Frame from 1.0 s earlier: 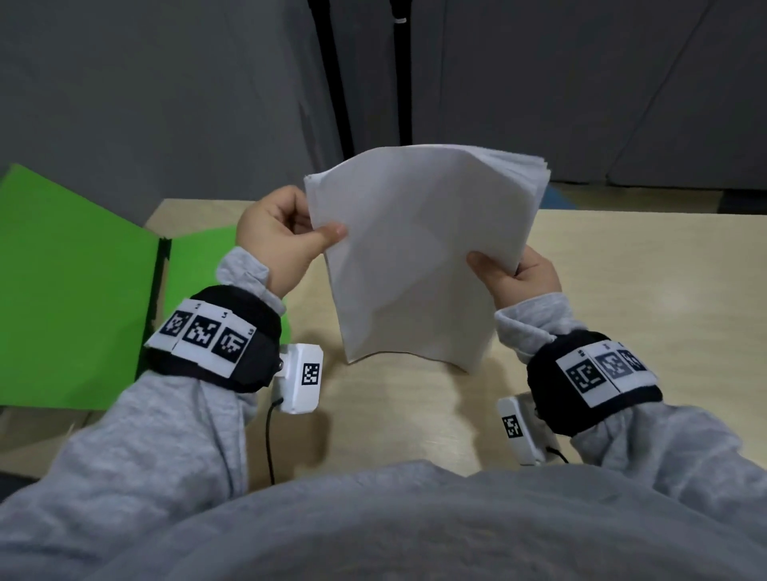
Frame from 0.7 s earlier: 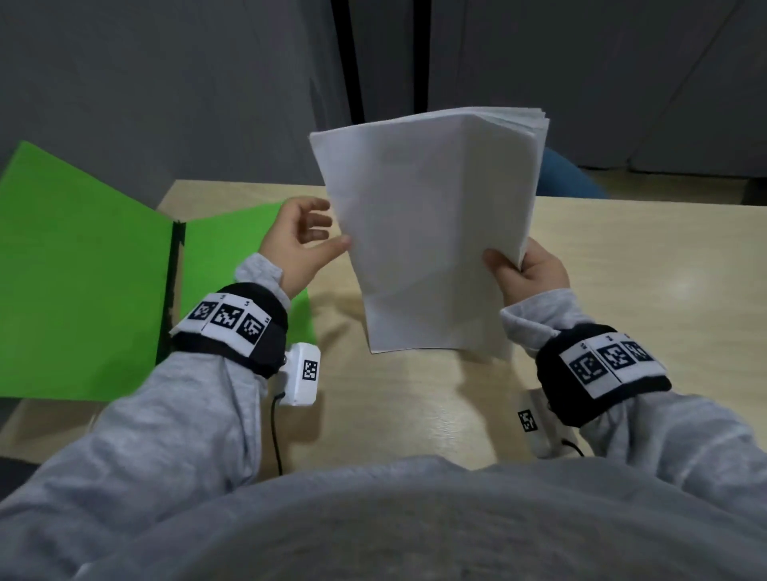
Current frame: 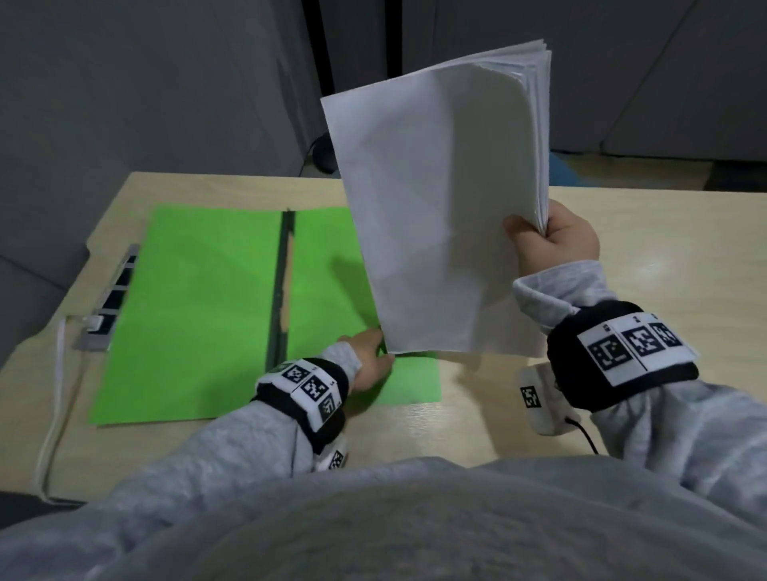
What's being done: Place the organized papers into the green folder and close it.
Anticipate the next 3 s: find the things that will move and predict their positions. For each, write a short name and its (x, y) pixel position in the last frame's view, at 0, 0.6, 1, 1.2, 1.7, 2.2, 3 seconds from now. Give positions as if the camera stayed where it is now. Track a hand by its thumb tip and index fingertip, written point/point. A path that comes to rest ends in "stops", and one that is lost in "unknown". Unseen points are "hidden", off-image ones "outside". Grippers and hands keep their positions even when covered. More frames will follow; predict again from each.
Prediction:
stack of white papers: (446, 213) (502, 223) (527, 237) (523, 242) (520, 237) (488, 220) (440, 209)
green folder: (276, 305) (424, 335) stops
left hand: (396, 354)/(387, 335) (426, 230)/(418, 188) (453, 165)/(461, 150) (439, 174)/(438, 158) (434, 174)/(438, 176) (434, 202)/(432, 216) (381, 265)/(374, 257)
right hand: (512, 219)/(504, 216) (569, 240)/(575, 232) (655, 163)/(640, 136) (674, 155)/(662, 121) (615, 184)/(610, 161) (556, 210)/(544, 226) (492, 251)/(488, 246)

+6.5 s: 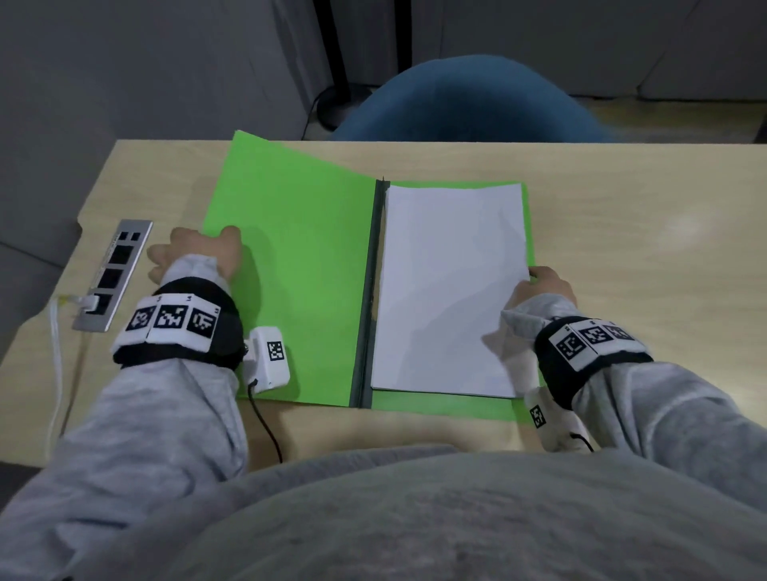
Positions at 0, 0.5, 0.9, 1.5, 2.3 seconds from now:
green folder: (369, 287) (395, 308) (489, 325) (472, 297) (319, 280)
left hand: (231, 230)/(197, 246) (425, 184)/(373, 161) (575, 218)/(537, 214) (459, 360)/(452, 300) (306, 350)/(310, 292)
right hand: (523, 295)/(527, 284) (579, 324)/(579, 311) (617, 348)/(618, 331) (538, 358)/(552, 290) (358, 359)/(375, 295)

